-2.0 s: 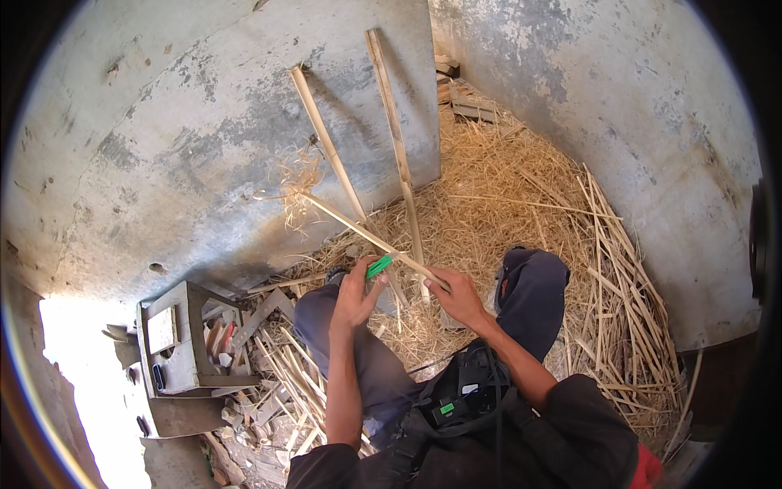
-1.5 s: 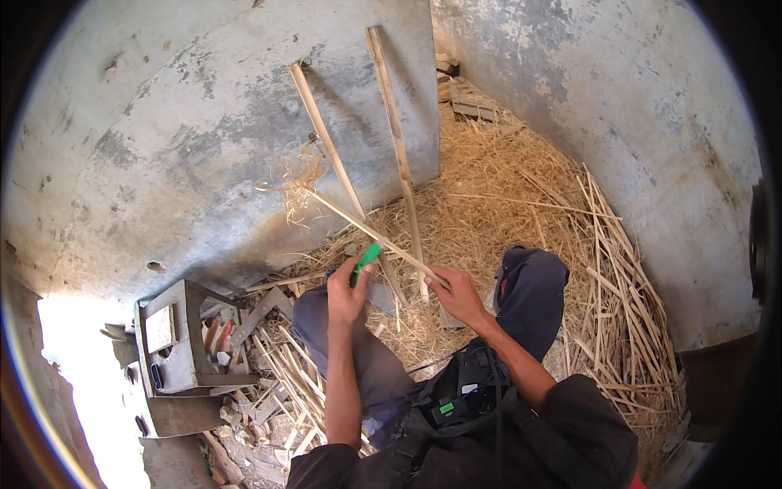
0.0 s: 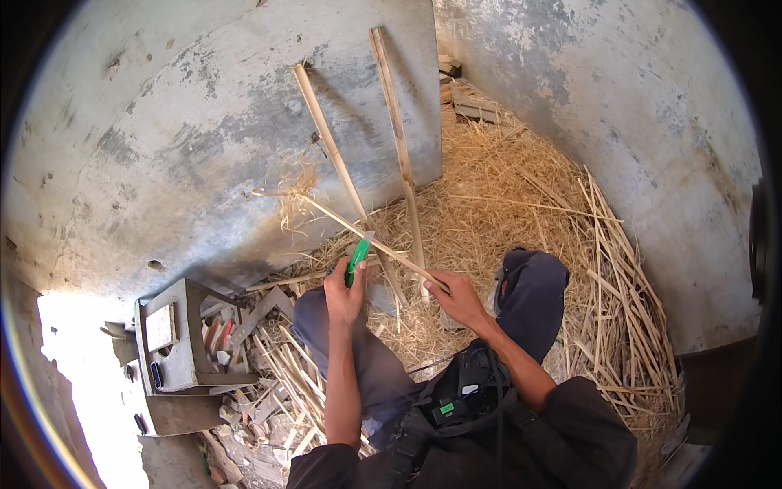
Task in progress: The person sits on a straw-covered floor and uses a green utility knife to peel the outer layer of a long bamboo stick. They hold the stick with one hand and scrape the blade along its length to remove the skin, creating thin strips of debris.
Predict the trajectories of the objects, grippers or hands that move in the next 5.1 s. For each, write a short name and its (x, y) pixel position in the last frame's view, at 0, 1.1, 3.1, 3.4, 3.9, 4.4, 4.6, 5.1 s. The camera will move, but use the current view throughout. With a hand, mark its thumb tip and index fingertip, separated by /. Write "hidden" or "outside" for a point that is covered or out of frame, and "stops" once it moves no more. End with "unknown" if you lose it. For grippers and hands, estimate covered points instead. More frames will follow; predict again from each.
green utility knife: (359, 258) (364, 257) (361, 256) (380, 263) (368, 257) (377, 261) (376, 261) (365, 256)

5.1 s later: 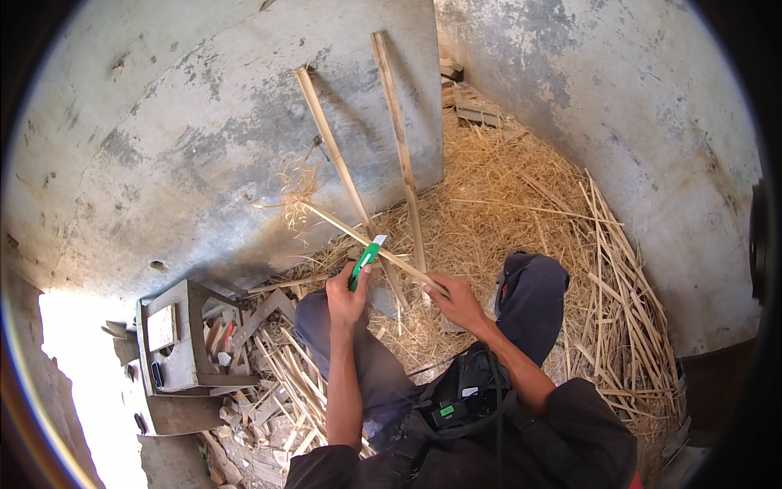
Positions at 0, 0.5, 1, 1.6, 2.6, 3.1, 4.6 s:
green utility knife: (367, 259) (374, 263) (388, 273) (369, 260) (376, 266) (367, 262) (355, 255)
left hand: (372, 269)/(368, 270) (376, 273)/(371, 277) (384, 280)/(378, 279) (374, 271)/(369, 272) (376, 275)/(370, 266) (367, 268)/(358, 261) (355, 261)/(352, 267)

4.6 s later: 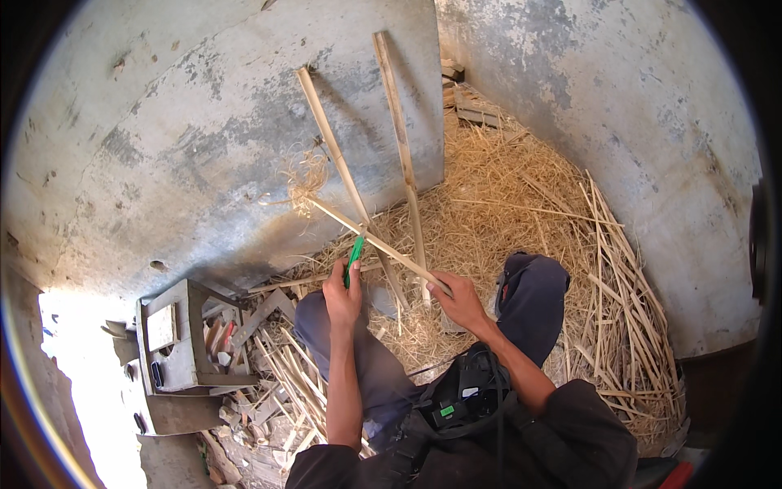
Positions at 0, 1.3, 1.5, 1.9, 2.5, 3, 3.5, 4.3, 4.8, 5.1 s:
green utility knife: (356, 256) (376, 263) (361, 256) (356, 256) (366, 259) (363, 258) (362, 257) (367, 258) (366, 258) (377, 263)
left hand: (355, 261)/(352, 267) (375, 269)/(367, 270) (365, 263)/(359, 264) (360, 261)/(353, 265) (366, 266)/(360, 269) (362, 264)/(355, 271) (362, 263)/(355, 271) (367, 265)/(359, 275) (366, 265)/(358, 277) (377, 271)/(367, 282)

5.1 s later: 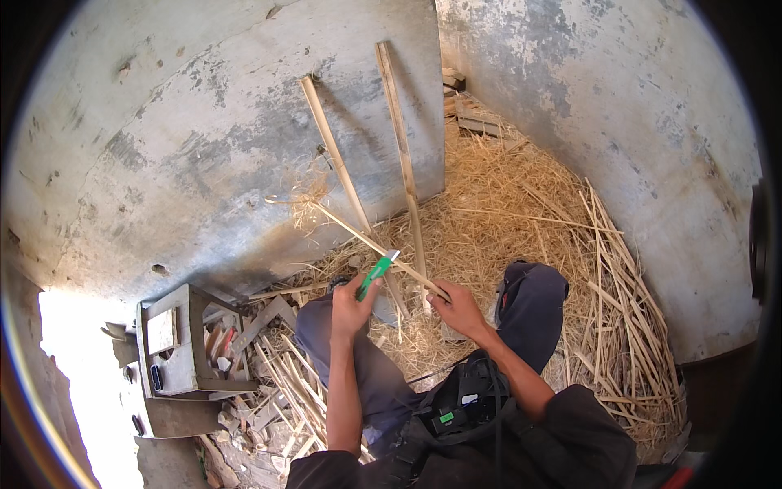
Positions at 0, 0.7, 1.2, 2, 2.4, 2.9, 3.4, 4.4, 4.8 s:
green utility knife: (378, 271) (358, 262) (369, 268) (366, 265) (365, 264) (382, 274) (386, 274) (360, 262) (363, 264)
left hand: (377, 279)/(368, 290) (363, 271)/(359, 281) (372, 277)/(366, 281) (369, 274)/(364, 280) (370, 274)/(365, 280) (382, 282)/(375, 285) (382, 283)/(376, 285) (365, 273)/(361, 276) (367, 274)/(363, 274)

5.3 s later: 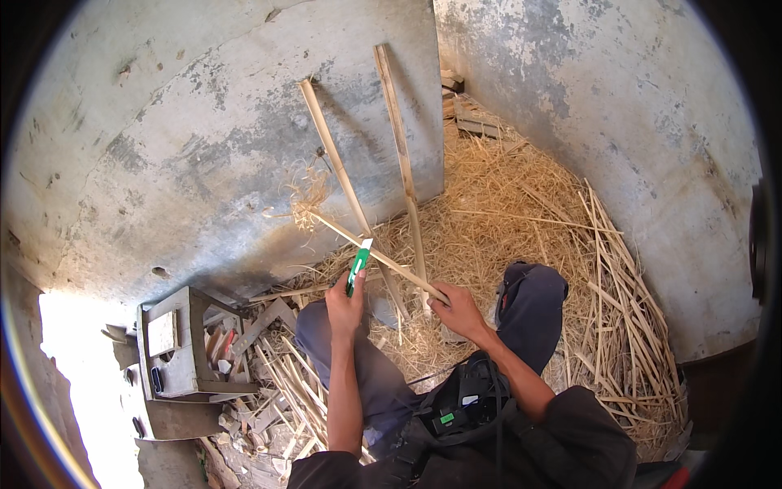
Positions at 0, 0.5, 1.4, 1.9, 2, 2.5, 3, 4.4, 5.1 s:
green utility knife: (359, 263) (369, 267) (381, 274) (368, 268) (362, 264) (377, 272) (380, 274) (383, 275) (375, 271)
left hand: (364, 273)/(360, 275) (372, 277)/(369, 281) (378, 281)/(372, 286) (372, 278)/(367, 279) (369, 275)/(364, 276) (378, 280)/(373, 278) stops

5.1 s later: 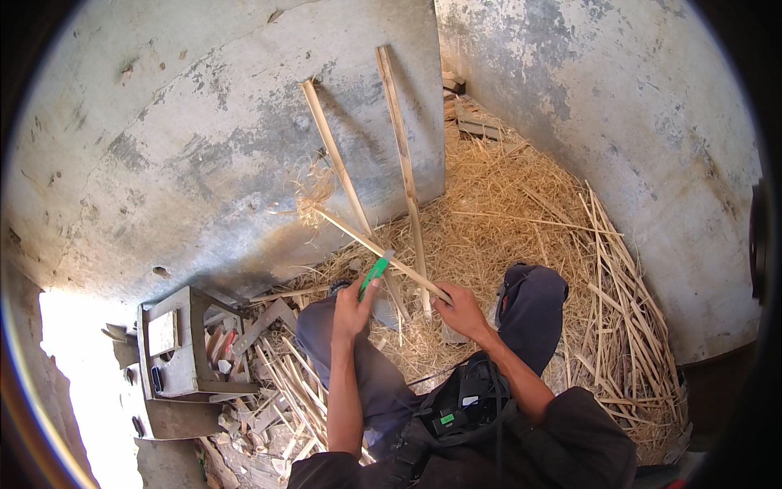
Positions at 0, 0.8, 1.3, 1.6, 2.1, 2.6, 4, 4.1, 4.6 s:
green utility knife: (375, 273) (370, 268) (381, 275) (382, 275) (361, 264) (358, 264) (378, 273) (367, 266) (360, 264)
left hand: (379, 284)/(376, 283) (371, 278)/(367, 283) (379, 282)/(373, 286) (376, 282)/(371, 282) (367, 275)/(363, 280) (364, 273)/(361, 283) (374, 279)/(369, 288) (369, 276)/(365, 285) (366, 273)/(362, 281)

